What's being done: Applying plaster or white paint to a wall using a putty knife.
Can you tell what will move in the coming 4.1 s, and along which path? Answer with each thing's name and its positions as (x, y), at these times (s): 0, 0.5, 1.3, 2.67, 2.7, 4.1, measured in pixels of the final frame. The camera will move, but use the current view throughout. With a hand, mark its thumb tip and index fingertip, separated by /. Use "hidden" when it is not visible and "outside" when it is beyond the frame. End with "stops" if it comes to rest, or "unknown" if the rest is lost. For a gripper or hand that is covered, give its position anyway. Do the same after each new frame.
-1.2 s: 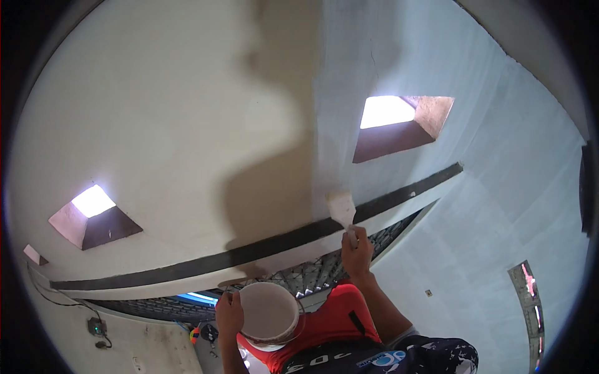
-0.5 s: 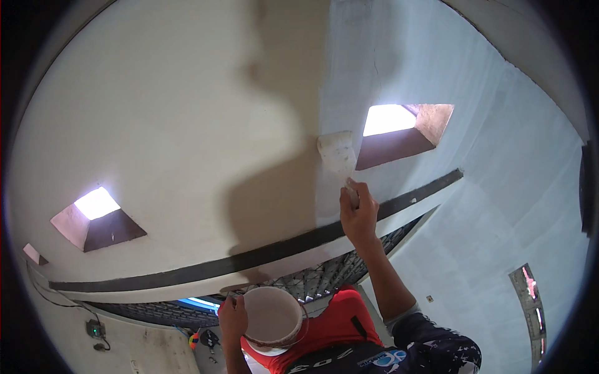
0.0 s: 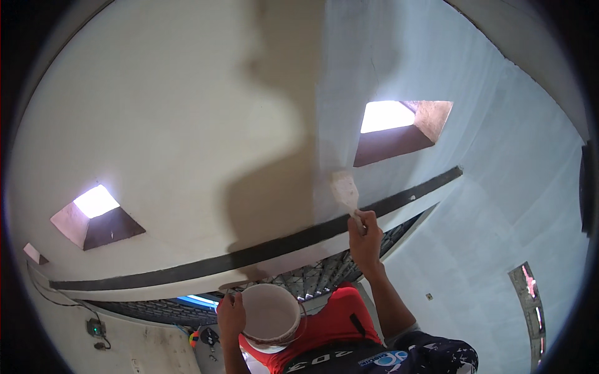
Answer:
wide white paintbrush: (347, 194) (356, 143) (348, 157) (332, 212) (333, 215) (352, 191)
right hand: (351, 216)/(357, 212) (361, 171)/(367, 166) (350, 188)/(356, 180) (335, 230)/(339, 222) (336, 232)/(340, 224) (356, 213)/(360, 209)

